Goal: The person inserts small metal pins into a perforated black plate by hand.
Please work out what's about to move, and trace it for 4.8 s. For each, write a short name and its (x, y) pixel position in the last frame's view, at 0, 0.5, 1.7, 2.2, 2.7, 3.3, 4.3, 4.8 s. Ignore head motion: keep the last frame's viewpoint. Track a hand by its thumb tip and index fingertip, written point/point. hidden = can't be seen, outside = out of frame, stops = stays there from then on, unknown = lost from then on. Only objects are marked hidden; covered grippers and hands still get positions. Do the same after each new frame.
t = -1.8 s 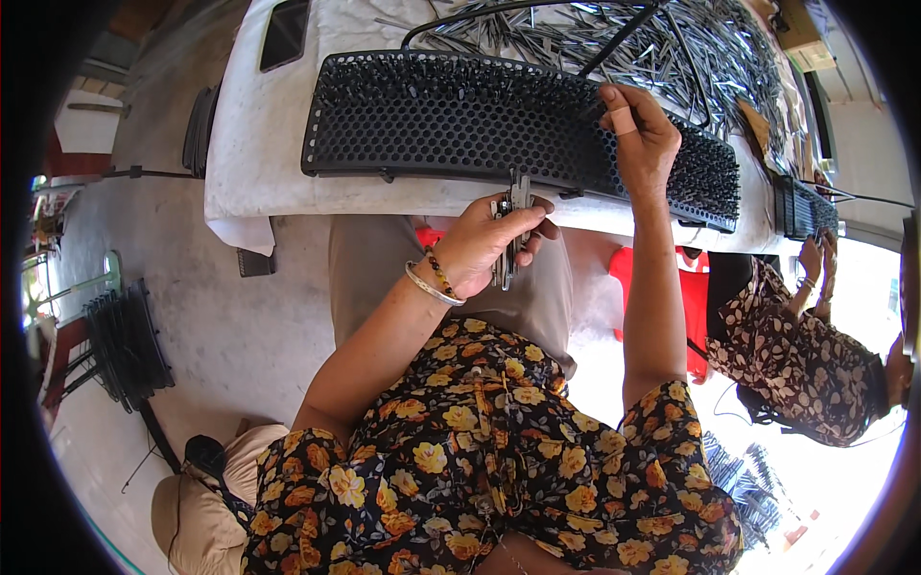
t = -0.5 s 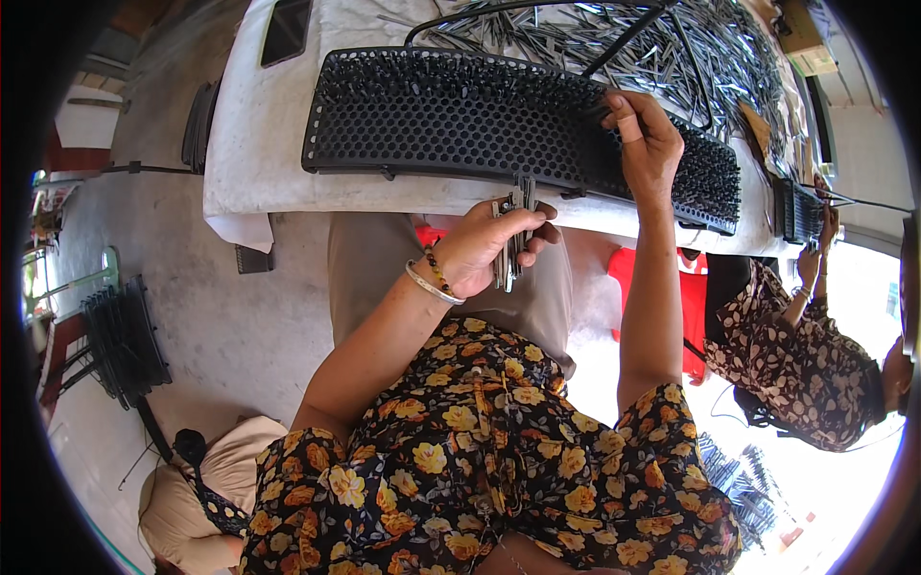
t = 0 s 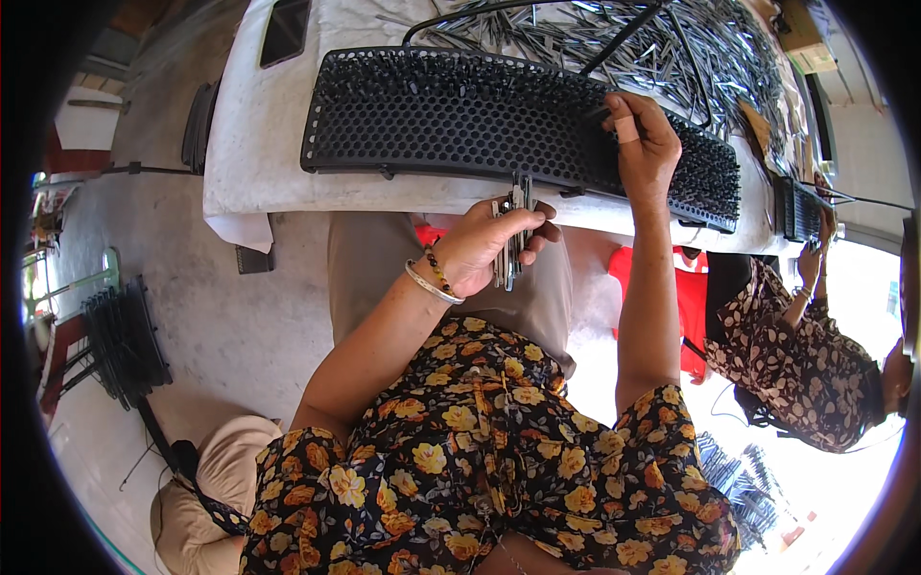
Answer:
bundle of thin metal pins: (514, 231) (518, 231) (520, 214) (512, 213) (517, 218) (526, 218) stops
thin metal pin: hidden hidden hidden (542, 163) (550, 178) (630, 118) hidden hidden
left hand: (540, 215)/(551, 220) (542, 216)/(553, 219) (549, 199)/(556, 205) (534, 182)/(545, 190) (544, 199)/(554, 205) (554, 197)/(565, 203) (557, 209)/(569, 207) (556, 206)/(567, 208)
right hand: (614, 104)/(612, 98) (595, 108)/(597, 96) (567, 172)/(562, 158) (633, 131)/(636, 116) (605, 117)/(609, 103) (650, 108)/(653, 101) (608, 127)/(612, 120) (620, 139)/(612, 137)

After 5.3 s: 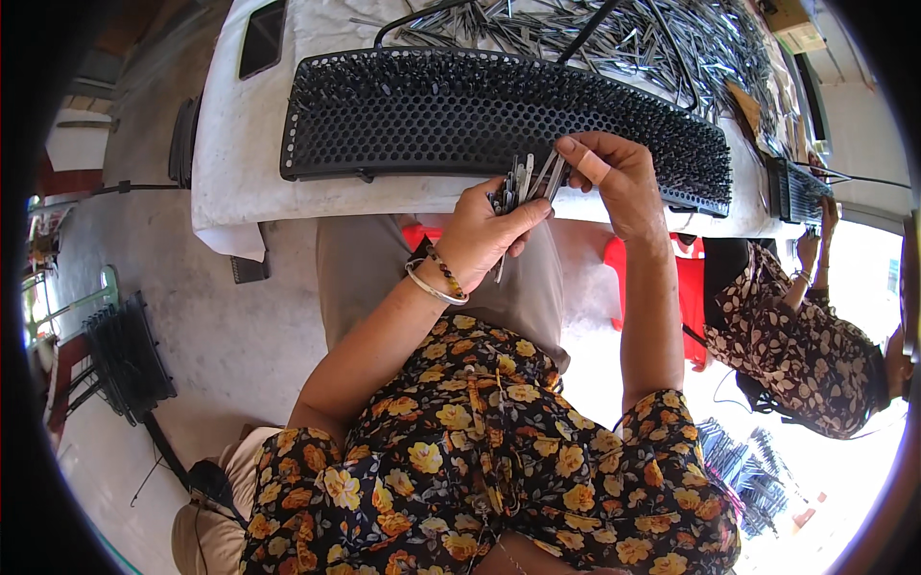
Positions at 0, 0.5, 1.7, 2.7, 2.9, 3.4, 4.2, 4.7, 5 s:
bundle of thin metal pins: (514, 206) (512, 205) (506, 214) (506, 215) (506, 216) (506, 217) (509, 217) (503, 221) (502, 226)
small bunch of metal pins: (551, 174) (551, 178) (623, 110) hidden hidden hidden hidden hidden hidden
left hand: (547, 205)/(544, 206) (543, 202)/(542, 207) (537, 203)/(543, 206) (536, 207)/(543, 210) (534, 209)/(542, 210) (535, 209)/(541, 210) (540, 211)/(547, 212) (533, 213)/(540, 214) (533, 221)/(538, 219)
right hand: (565, 145)/(559, 148) (566, 151)/(560, 153) (637, 98)/(633, 89) (619, 100)/(620, 88) (618, 99)/(621, 89) (617, 105)/(621, 92) (627, 106)/(628, 97) (614, 119)/(613, 103) (608, 120)/(613, 109)

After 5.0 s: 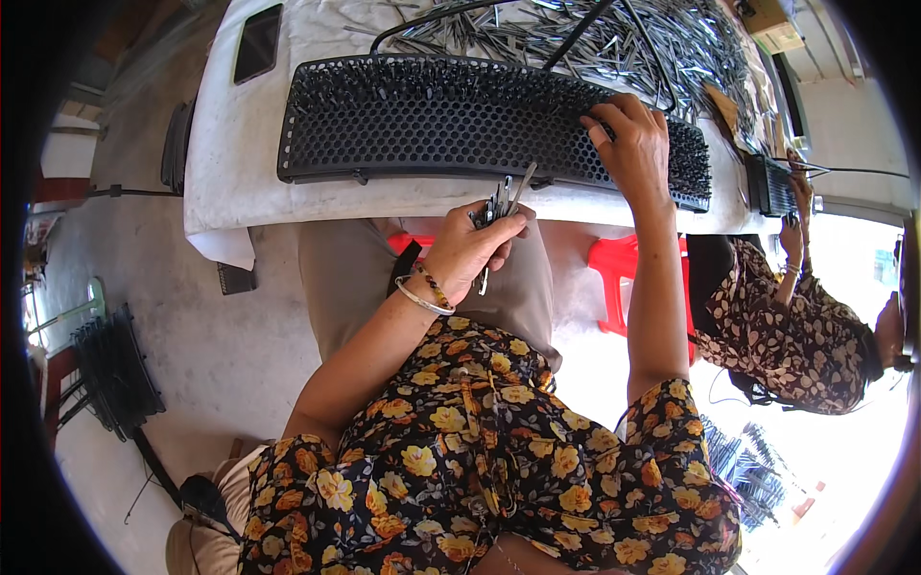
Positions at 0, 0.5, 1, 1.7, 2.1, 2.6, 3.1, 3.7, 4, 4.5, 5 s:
bundle of thin metal pins: (494, 226) (485, 222) (483, 208) (496, 226) (454, 279) (427, 299) (358, 256) (316, 224) (331, 204) (337, 214) (326, 212)
thin metal pin: (524, 184) (515, 181) (502, 159) (528, 198) (518, 186) hidden hidden hidden hidden hidden hidden
thin metal pin: hidden hidden hidden hidden hidden hidden (366, 222) (326, 177) (312, 94) hidden hidden
thin metal pin: hidden hidden hidden hidden hidden hidden hidden hidden hidden (347, 185) (332, 160)
left hand: (524, 219)/(529, 219) (514, 217)/(521, 217) (506, 192)/(517, 198) (522, 220)/(531, 224) (480, 272)/(488, 276) (440, 296)/(456, 297) (372, 243)/(387, 245) (326, 204)/(346, 194) (342, 185)/(360, 179) (338, 190)/(358, 185) (325, 180)/(346, 176)
right hand: (593, 122)/(598, 112) (602, 109)/(607, 106) (596, 124)/(607, 114) (541, 180)/(537, 172) (542, 149)/(539, 136) (328, 70)/(330, 58) (301, 107)/(295, 97) (320, 145)/(325, 140) (315, 72)/(321, 63) (303, 107)/(308, 96) (328, 124)/(331, 120)

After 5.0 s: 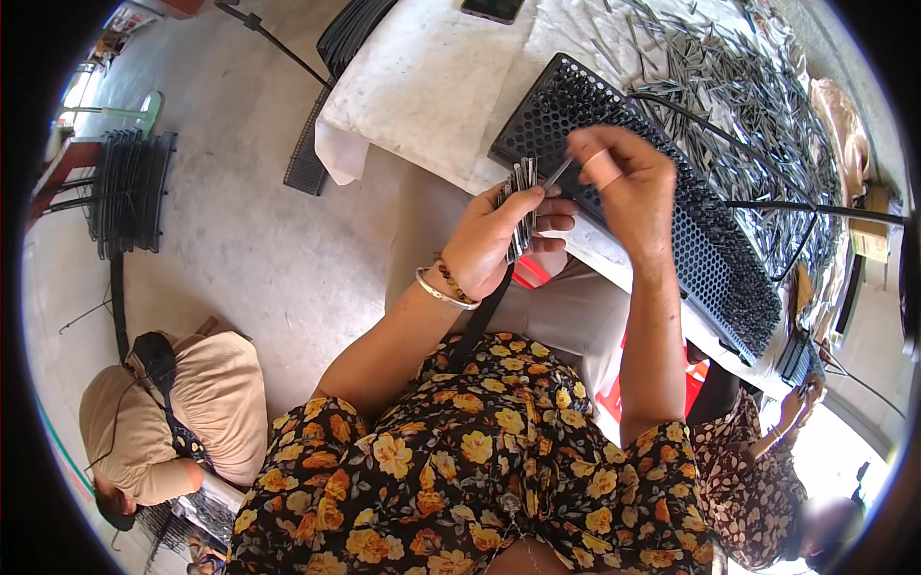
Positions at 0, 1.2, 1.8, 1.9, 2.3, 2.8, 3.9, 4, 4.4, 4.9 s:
bundle of thin metal pins: (520, 210) (528, 199) (531, 209) (528, 208) (541, 210) (536, 212) (540, 212) stops
left hand: (539, 184)/(555, 191) (548, 193)/(560, 191) (546, 200)/(553, 200) (545, 198)/(554, 196) (556, 202)/(567, 198) (559, 212)/(568, 211) (558, 210)/(567, 214) (557, 214)/(566, 215) (557, 211)/(569, 211) (560, 206)/(572, 204)
right hand: (579, 142)/(577, 136) (586, 156)/(583, 148) (580, 119)/(584, 104) (577, 139)/(582, 124) (623, 134)/(617, 127) (588, 120)/(594, 106) (615, 119)/(623, 110) (610, 121)/(617, 113) (597, 130)/(605, 119) (576, 186)/(577, 178)

